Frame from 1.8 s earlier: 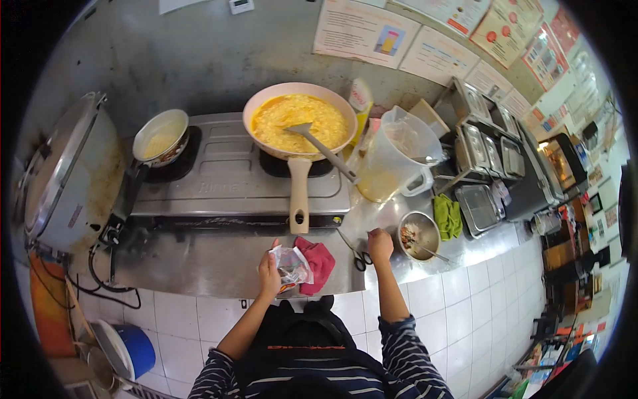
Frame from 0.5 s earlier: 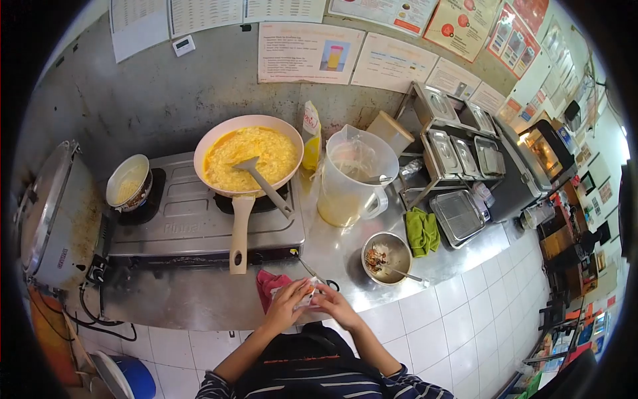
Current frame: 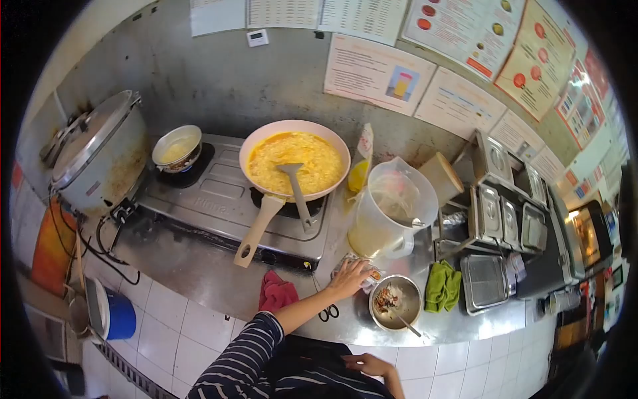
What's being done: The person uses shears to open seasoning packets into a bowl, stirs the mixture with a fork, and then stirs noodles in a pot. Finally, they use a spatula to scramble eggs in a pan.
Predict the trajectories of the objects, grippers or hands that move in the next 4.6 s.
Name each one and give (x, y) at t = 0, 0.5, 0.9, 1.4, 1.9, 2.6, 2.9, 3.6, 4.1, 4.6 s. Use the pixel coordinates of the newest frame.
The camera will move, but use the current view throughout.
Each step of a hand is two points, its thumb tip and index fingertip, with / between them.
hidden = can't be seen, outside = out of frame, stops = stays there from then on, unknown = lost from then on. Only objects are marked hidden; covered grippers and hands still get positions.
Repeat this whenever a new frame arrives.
grey slotted spatula: (297, 191) (299, 174) (293, 167) (292, 173) (304, 121) (284, 149) (294, 158) (273, 163) (296, 130) (309, 172)
left hand: (363, 284)/(376, 268) (243, 245)/(269, 250) (249, 231)/(261, 241) (251, 232)/(264, 243) (250, 235)/(260, 241) (252, 251)/(263, 236) (253, 253)/(263, 239) (255, 254)/(262, 241) (254, 244)/(264, 242) (253, 242)/(262, 241)
right hand: (346, 363)/(341, 357) (300, 194)/(306, 184) (312, 151)/(315, 151) (289, 185)/(293, 181) (322, 123)/(321, 120) (309, 138)/(291, 136) (324, 142)/(304, 144) (274, 172)/(276, 166) (310, 122)/(314, 126) (315, 177)/(319, 176)

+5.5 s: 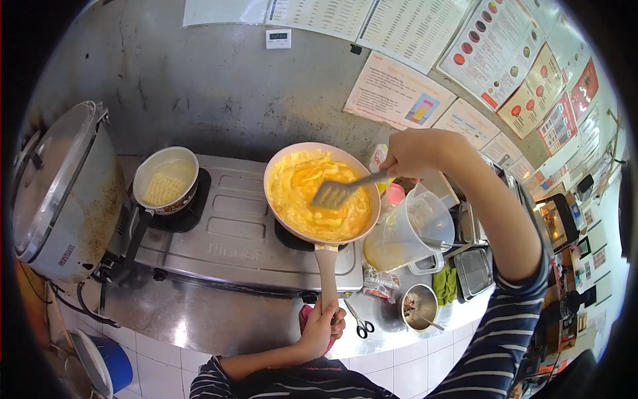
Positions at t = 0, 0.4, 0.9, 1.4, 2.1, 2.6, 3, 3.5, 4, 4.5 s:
grey slotted spatula: (357, 184) (376, 210) (349, 171) (368, 171) (338, 197) (356, 227) (317, 205) (360, 183) (370, 216) (334, 175)
left hand: (335, 303)/(341, 298) (334, 303)/(340, 297) (335, 303)/(340, 298) (336, 304)/(338, 298) (343, 309)/(342, 297) (342, 308)/(343, 296) (345, 311)/(341, 304) (342, 310)/(343, 300) stops
right hand: (395, 179)/(390, 177) (401, 226)/(399, 224) (382, 181)/(374, 172) (390, 181)/(391, 182) (387, 189)/(367, 186) (394, 237)/(385, 232) (338, 230)/(335, 217) (398, 184)/(396, 183) (404, 229)/(397, 227) (361, 189)/(359, 188)

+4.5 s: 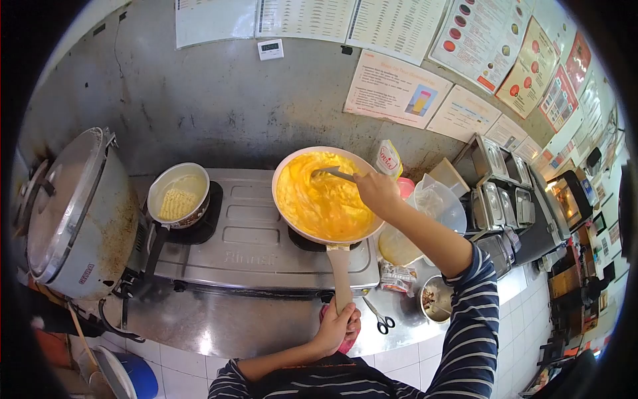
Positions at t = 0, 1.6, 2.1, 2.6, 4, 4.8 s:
grey slotted spatula: (339, 175) (373, 223) (327, 202) (354, 187) (340, 165) (368, 202)
right hand: (366, 186)/(365, 185) (414, 218)/(406, 213) (343, 223)/(345, 225) (388, 186)/(388, 184) (367, 176)/(365, 169) (419, 197)/(415, 192)

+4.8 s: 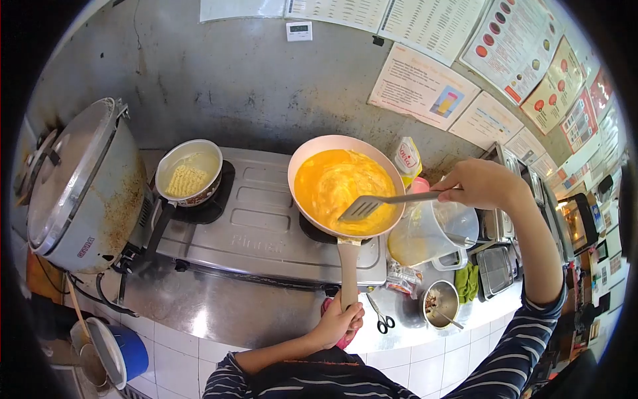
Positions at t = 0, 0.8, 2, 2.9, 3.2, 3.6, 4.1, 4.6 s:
grey slotted spatula: (389, 199) (374, 168) (356, 216) stops
metal fork: (451, 320) (451, 320) (448, 316) (442, 317) (438, 317) (461, 316) (446, 326) (447, 328)
left hand: (362, 305)/(361, 295) (360, 301)/(358, 298) (312, 286)/(328, 282) (322, 300)/(338, 295) (323, 299)/(338, 294) (362, 313)/(367, 311) (429, 304)/(426, 302) (437, 306)/(435, 303)
right hand: (444, 201)/(440, 195) (397, 181)/(393, 173) (458, 324)/(457, 320) (449, 325)/(448, 324) (442, 325)/(443, 323) (462, 332)/(465, 325) (453, 338)/(454, 331) (453, 341)/(455, 335)

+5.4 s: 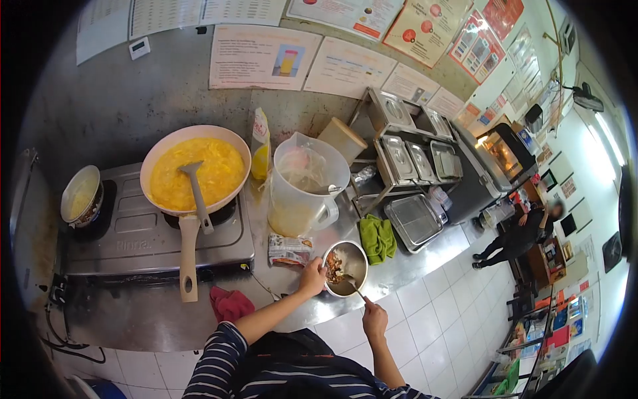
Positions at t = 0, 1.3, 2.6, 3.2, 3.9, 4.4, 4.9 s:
steel seasoning bowl: (344, 268) (100, 319) (108, 314) stops
metal fork: (356, 288) (112, 285) (70, 192) (85, 182) (74, 197) (74, 195) (57, 200)
left hand: (325, 269)/(322, 268) (94, 334)/(95, 335) (79, 319)/(82, 321) stops
right hand: (369, 303)/(369, 296) (106, 295)/(106, 290) (54, 171)/(56, 170) (71, 165)/(73, 164) (58, 184)/(61, 184) (57, 182)/(61, 182) (39, 194)/(40, 195)

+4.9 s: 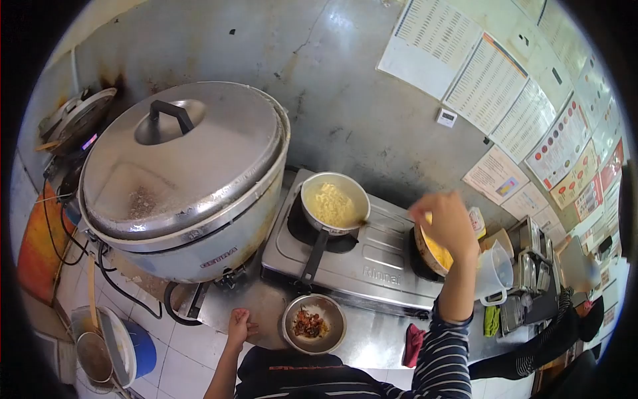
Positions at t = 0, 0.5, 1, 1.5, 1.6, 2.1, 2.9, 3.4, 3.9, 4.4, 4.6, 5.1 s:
grey slotted spatula: (455, 259) (455, 259) (455, 259) (456, 260) (454, 254) (454, 241) (477, 275) (459, 242) (460, 220) (466, 255) (485, 261) (471, 272)
metal fork: (384, 218) (322, 332) (358, 328) stops
left hand: (247, 312)/(246, 312) (257, 312)/(251, 308) (386, 333)/(381, 327) (465, 306)/(469, 308) (461, 305)/(466, 306) (465, 308)/(468, 309) (463, 315)/(467, 316) stops
right hand: (415, 217)/(412, 218) (345, 338)/(346, 322) (420, 351)/(422, 360) (479, 284)/(484, 276) (473, 283)/(478, 273) (474, 264)/(474, 257) (502, 290)/(499, 284) (481, 258)/(480, 258) (489, 234)/(485, 228) (502, 259)/(496, 254) (518, 263)/(512, 257) (499, 285)/(497, 283)

